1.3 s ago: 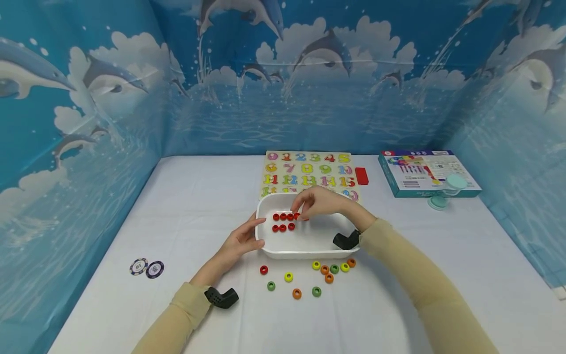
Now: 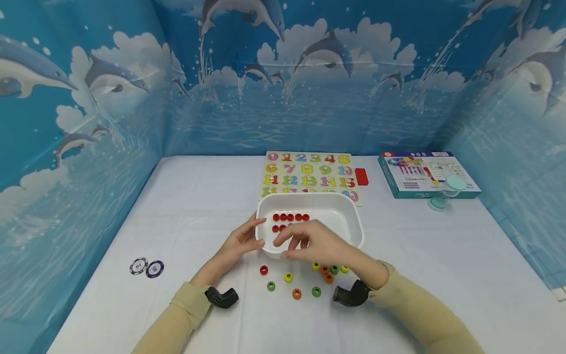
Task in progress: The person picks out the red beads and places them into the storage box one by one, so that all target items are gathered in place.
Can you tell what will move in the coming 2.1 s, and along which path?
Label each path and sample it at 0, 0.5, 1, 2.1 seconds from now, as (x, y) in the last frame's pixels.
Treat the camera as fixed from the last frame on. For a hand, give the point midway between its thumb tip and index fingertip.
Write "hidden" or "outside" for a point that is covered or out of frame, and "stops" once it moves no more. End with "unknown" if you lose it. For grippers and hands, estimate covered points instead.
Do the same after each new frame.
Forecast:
red bead: (264, 269) (264, 269) (265, 272) (285, 238)
right hand: (287, 250) (267, 272) (269, 273) (291, 238)

